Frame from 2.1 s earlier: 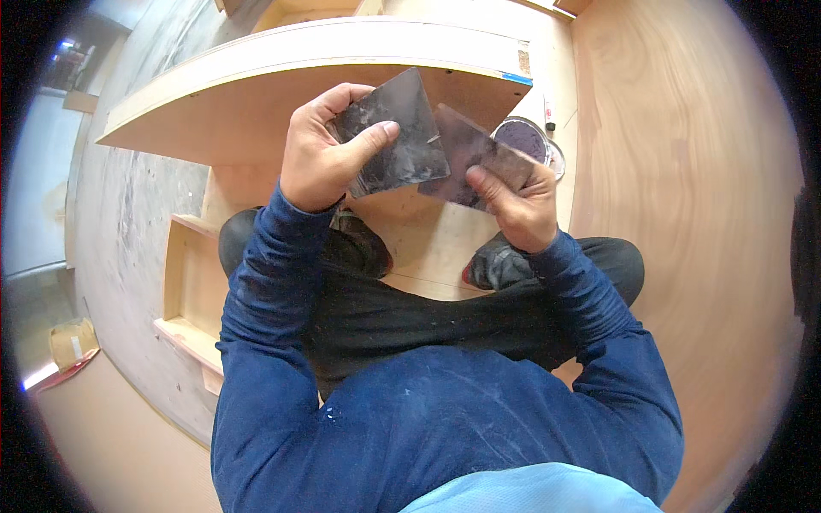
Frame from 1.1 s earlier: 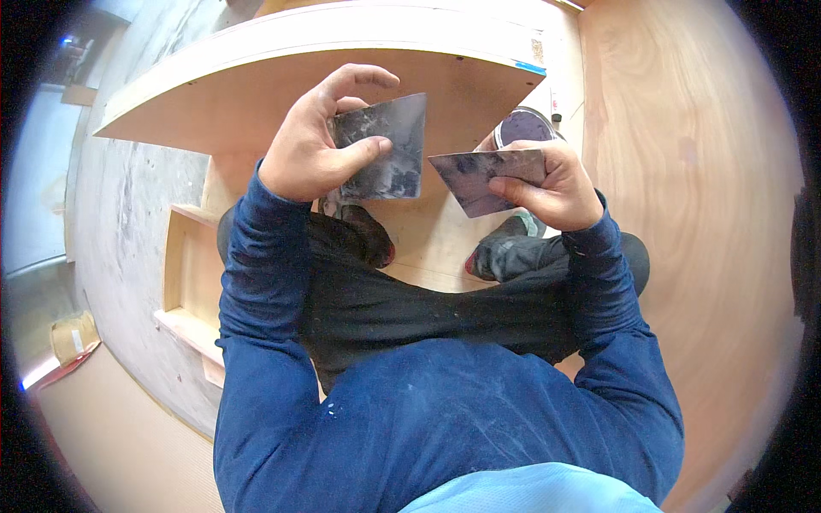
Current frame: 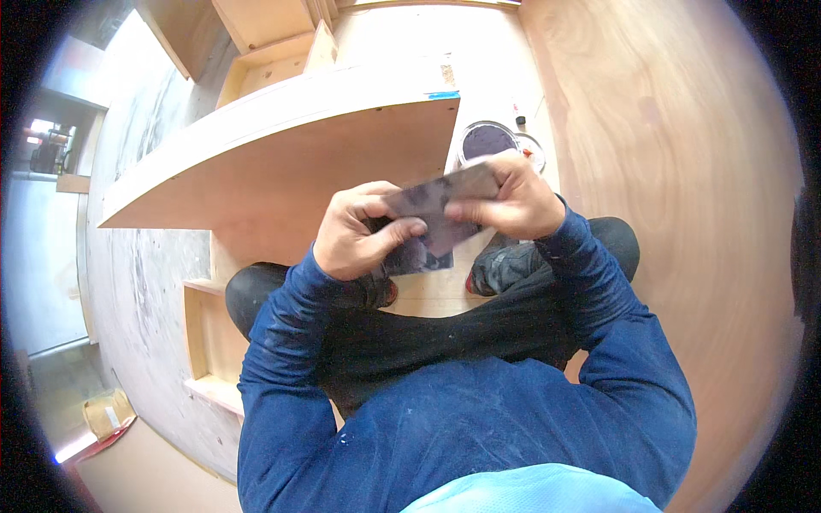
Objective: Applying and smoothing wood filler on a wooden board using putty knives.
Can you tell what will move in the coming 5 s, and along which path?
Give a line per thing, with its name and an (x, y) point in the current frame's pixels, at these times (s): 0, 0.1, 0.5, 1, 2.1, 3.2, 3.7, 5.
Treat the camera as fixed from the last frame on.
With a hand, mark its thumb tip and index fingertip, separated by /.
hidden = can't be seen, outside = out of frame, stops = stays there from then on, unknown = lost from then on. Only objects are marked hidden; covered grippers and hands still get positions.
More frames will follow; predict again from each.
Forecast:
dark metal putty scraper blade: (417, 259) (426, 250) (390, 212) (369, 184) (393, 249) (392, 250) (403, 237) (483, 162)
metal putty scraper blade: (443, 209) (474, 148) (481, 112) (522, 50) (500, 122) hidden hidden (528, 162)
left hand: (418, 229)/(418, 223) (426, 252)/(426, 244) (386, 200)/(366, 131) (364, 183)/(338, 111) (376, 242)/(365, 198) (393, 248)/(386, 236) (398, 230)/(394, 221) (456, 148)/(475, 141)
right hand: (457, 212)/(450, 196) (485, 148)/(478, 132) (520, 134)/(492, 102) (539, 68)/(518, 48) (501, 113)/(503, 108) (471, 167)/(471, 166) (479, 168)/(479, 164) (532, 176)/(527, 155)

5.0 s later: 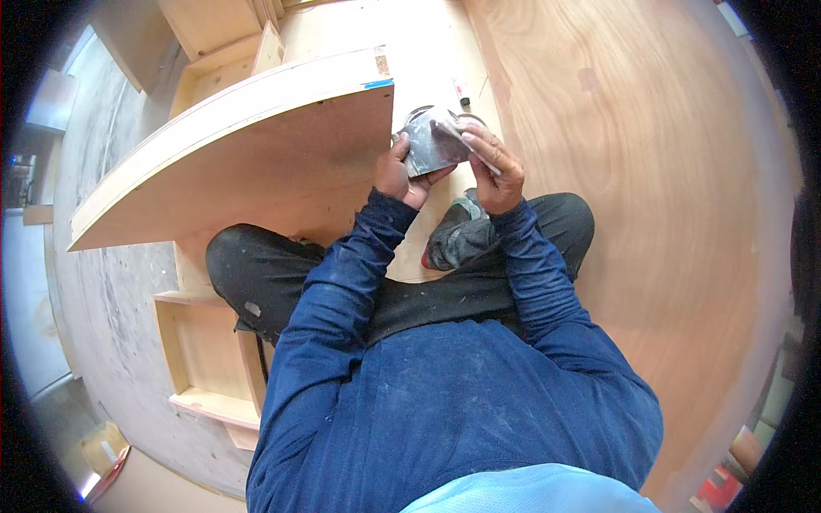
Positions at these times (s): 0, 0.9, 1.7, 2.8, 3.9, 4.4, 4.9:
dark metal putty scraper blade: (427, 144) (421, 145) (415, 146) (409, 152) (354, 207) (354, 222) (352, 222)
metal putty scraper blade: (468, 139) (464, 139) (495, 134) (494, 143) (490, 143) (483, 151) (479, 146)
left hand: (400, 133)/(418, 125) (391, 138)/(413, 130) (393, 143)/(392, 125) (387, 153)/(388, 134) (328, 207)/(333, 189) (333, 215)/(333, 202) (330, 217)/(326, 199)
right hand: (473, 151)/(466, 132) (479, 170)/(470, 147) (493, 160)/(501, 141) (492, 172)/(497, 153) (505, 155)/(482, 139) (484, 160)/(478, 149) (477, 151)/(476, 144)

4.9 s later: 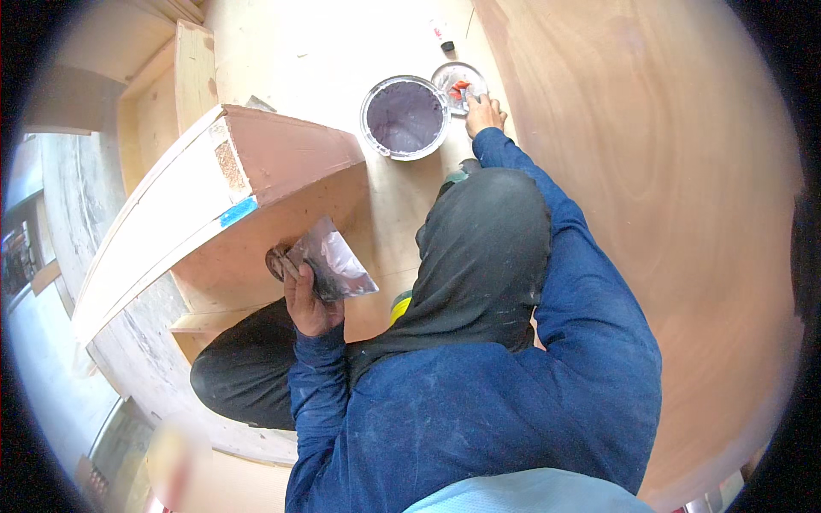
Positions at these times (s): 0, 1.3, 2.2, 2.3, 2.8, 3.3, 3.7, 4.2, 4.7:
dark metal putty scraper blade: (328, 262) (287, 321) (256, 337) (253, 341) (241, 339) (250, 342) (252, 340) (246, 332) (238, 337)
metal putty scraper blade: (473, 100) (367, 336) (268, 346) (265, 348) (265, 331) (262, 347) (266, 327) (253, 337) (256, 335)
left hand: (303, 267)/(295, 238) (261, 335)/(251, 310) (239, 346)/(230, 328) (239, 349)/(229, 330) (234, 355)/(227, 336) (236, 356)/(230, 338) (241, 350)/(227, 328) (242, 348)/(235, 331) (235, 350)/(222, 331)
right hand: (472, 107)/(469, 96) (424, 329)/(366, 364) (326, 341)/(270, 372) (318, 344)/(267, 376) (311, 333)/(271, 359) (313, 344)/(263, 375) (313, 329)/(269, 358) (305, 341)/(259, 361) (312, 338)/(267, 363)

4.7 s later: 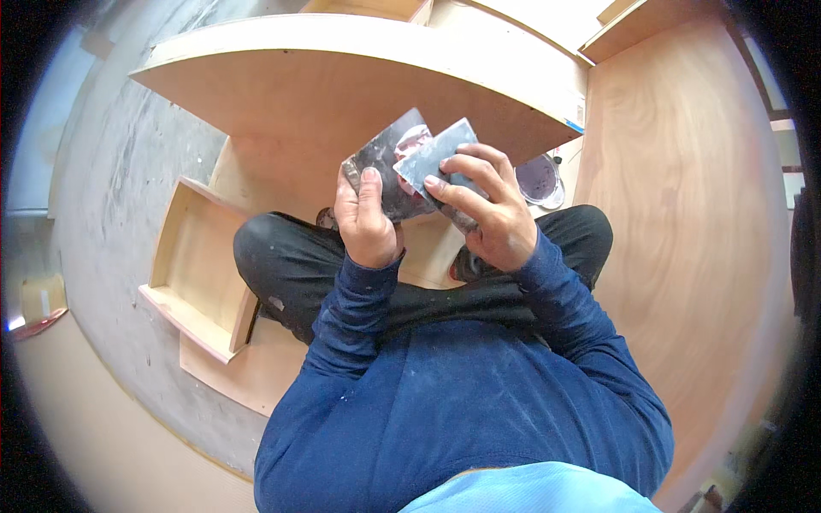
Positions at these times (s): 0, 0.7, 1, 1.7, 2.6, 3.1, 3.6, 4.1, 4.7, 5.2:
dark metal putty scraper blade: (389, 164) (382, 160) (384, 163) (383, 164) (414, 205) (401, 168) (392, 170) (394, 171) (396, 175) (394, 168)
metal putty scraper blade: (440, 164) (476, 154) (466, 150) (439, 165) (467, 156) (486, 136) (452, 166) (472, 161) (465, 167) (445, 178)
left hand: (369, 171)/(376, 149) (346, 172)/(351, 156) (352, 171)/(358, 155) (359, 169)/(367, 151) (405, 205)/(400, 182) (366, 180)/(369, 162) (353, 184)/(357, 169) (364, 178)/(372, 160) (373, 178)/(386, 165) (373, 176)/(388, 159)
right hand: (464, 209)/(438, 185) (502, 190)/(476, 153) (492, 179)/(453, 147) (460, 192)/(432, 175) (495, 156)/(484, 153) (529, 162)/(515, 131) (456, 189)/(447, 159) (491, 193)/(460, 173) (473, 208)/(450, 187) (480, 212)/(442, 185)

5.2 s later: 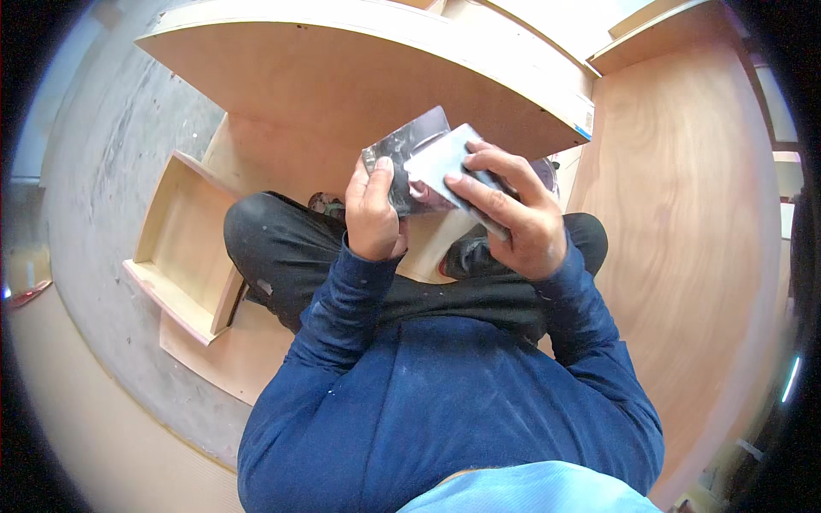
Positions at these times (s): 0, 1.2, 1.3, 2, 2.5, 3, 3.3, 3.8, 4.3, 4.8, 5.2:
dark metal putty scraper blade: (403, 156) (418, 164) (417, 161) (401, 167) (378, 185) (335, 143) (368, 166) (283, 156) (292, 159) (299, 158) (302, 159)
metal putty scraper blade: (457, 172) (528, 141) (512, 145) (492, 173) (408, 162) (448, 142) (437, 127) (396, 197) (385, 224) (379, 225) (377, 226)
left hand: (381, 163)/(397, 147) (379, 170)/(387, 147) (380, 170)/(387, 148) (369, 171)/(375, 157) (357, 154)/(371, 134) (333, 168)/(308, 145) (337, 174)/(333, 157) (250, 176)/(239, 164) (262, 168)/(259, 152) (268, 166)/(266, 147) (272, 165)/(267, 148)
right hand: (488, 209)/(455, 178) (540, 172)/(554, 143) (521, 175)/(538, 148) (497, 210)/(480, 183) (455, 193)/(419, 161) (444, 158)/(441, 132) (459, 140)/(440, 121) (391, 202)/(390, 194) (380, 214)/(385, 211) (370, 218)/(375, 214) (370, 222)/(371, 218)

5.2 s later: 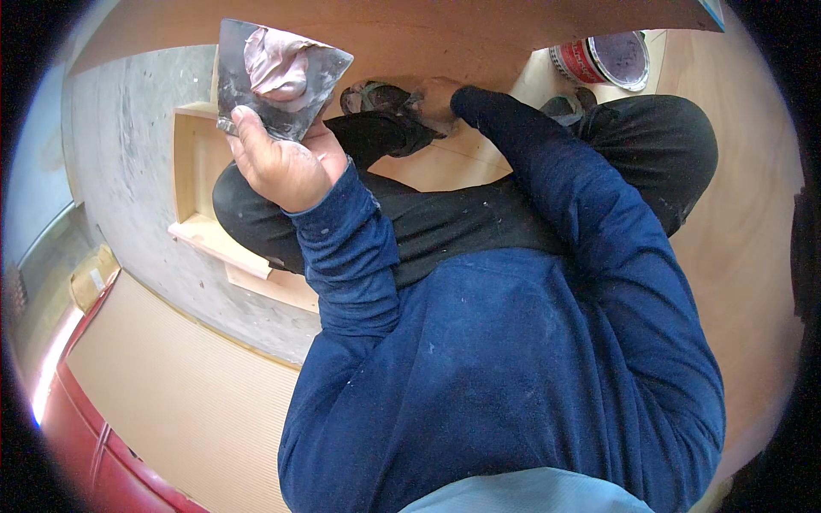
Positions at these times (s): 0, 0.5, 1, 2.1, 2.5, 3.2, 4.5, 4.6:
dark metal putty scraper blade: (277, 80) (279, 78) (297, 71) (261, 116) (279, 88) (287, 78) (318, 79) (326, 69)
metal putty scraper blade: (425, 113) (433, 101) (374, 24) (405, 99) (448, 62) (415, 44) (395, 63) (425, 37)
left hand: (233, 111)/(230, 86) (237, 108)/(235, 81) (256, 100)/(254, 80) (217, 162)/(215, 127) (228, 133)/(228, 96) (244, 115)/(248, 89) (289, 99)/(294, 66) (288, 98)/(290, 71)
right hand: (414, 110)/(417, 104) (429, 98)/(432, 88) (387, 28)/(355, 10) (411, 127)/(397, 108) (447, 88)/(433, 65) (420, 52)/(403, 25) (460, 90)/(389, 74) (480, 70)/(420, 41)

